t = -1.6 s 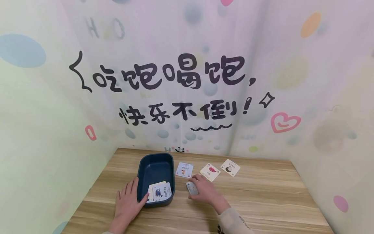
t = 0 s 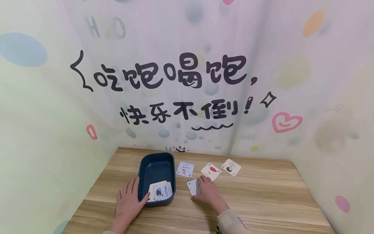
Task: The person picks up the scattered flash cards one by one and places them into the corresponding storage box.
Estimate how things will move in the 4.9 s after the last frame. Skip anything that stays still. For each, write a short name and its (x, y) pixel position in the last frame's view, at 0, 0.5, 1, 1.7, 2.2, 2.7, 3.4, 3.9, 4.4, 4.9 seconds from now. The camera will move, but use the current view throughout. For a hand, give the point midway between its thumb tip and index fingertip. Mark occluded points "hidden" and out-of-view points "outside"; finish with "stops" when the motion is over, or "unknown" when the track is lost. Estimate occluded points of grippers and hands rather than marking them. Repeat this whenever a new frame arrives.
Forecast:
light blue flash card with a pale picture: (195, 187) (195, 187) (197, 186) (199, 187) (199, 186) (198, 186) (195, 181) (190, 179) (183, 178) (178, 179)
right hand: (194, 188) (194, 187) (198, 187) (202, 190) (204, 191) (204, 189) (201, 185) (196, 182) (189, 181) (185, 183)

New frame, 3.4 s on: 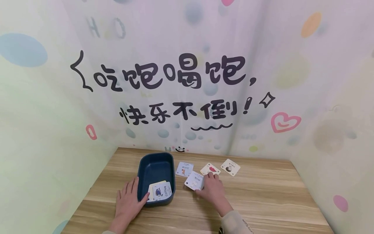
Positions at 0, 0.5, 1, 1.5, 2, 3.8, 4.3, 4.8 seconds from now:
light blue flash card with a pale picture: (194, 181) (190, 179) (183, 178) (178, 179) (172, 182) (164, 189) stops
right hand: (200, 185) (195, 182) (189, 181) (184, 183) (178, 183) (172, 186) (178, 184) (187, 183)

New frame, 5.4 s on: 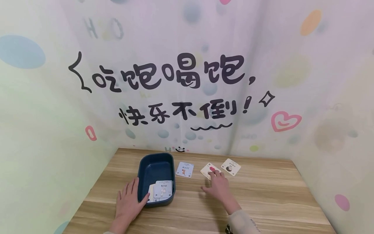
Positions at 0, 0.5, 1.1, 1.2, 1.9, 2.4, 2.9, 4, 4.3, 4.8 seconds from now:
cream neck flash card: (231, 167) (231, 167) (230, 167) (230, 167) (229, 168) (229, 170) (226, 167) (203, 166) (193, 166) (177, 172)
right hand: (205, 180) (219, 176) (232, 170) (232, 169) (233, 172) (233, 173) (230, 170) (207, 168) (198, 168) (182, 173)

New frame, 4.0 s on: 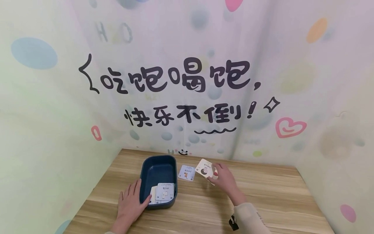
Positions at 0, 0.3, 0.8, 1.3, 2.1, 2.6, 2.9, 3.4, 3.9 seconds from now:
cream neck flash card: (206, 169) (196, 169) (180, 174) (170, 181) (165, 193) stops
right hand: (210, 171) (201, 171) (185, 176) (176, 182) (173, 184) (180, 183) (185, 182) (191, 181) (201, 177)

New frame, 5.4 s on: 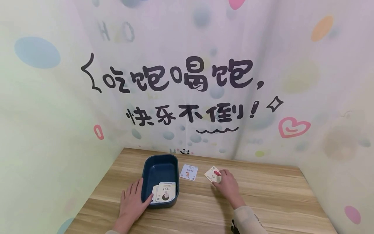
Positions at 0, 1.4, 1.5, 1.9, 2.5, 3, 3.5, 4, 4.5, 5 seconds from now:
cream flash card with red lips: (214, 175) (214, 175) (215, 175) (213, 175) (202, 173) (186, 174) (173, 182) (166, 191) stops
right hand: (216, 177) (219, 179) (219, 179) (218, 179) (206, 175) (193, 176) (180, 182) (176, 182) (191, 173) (194, 173)

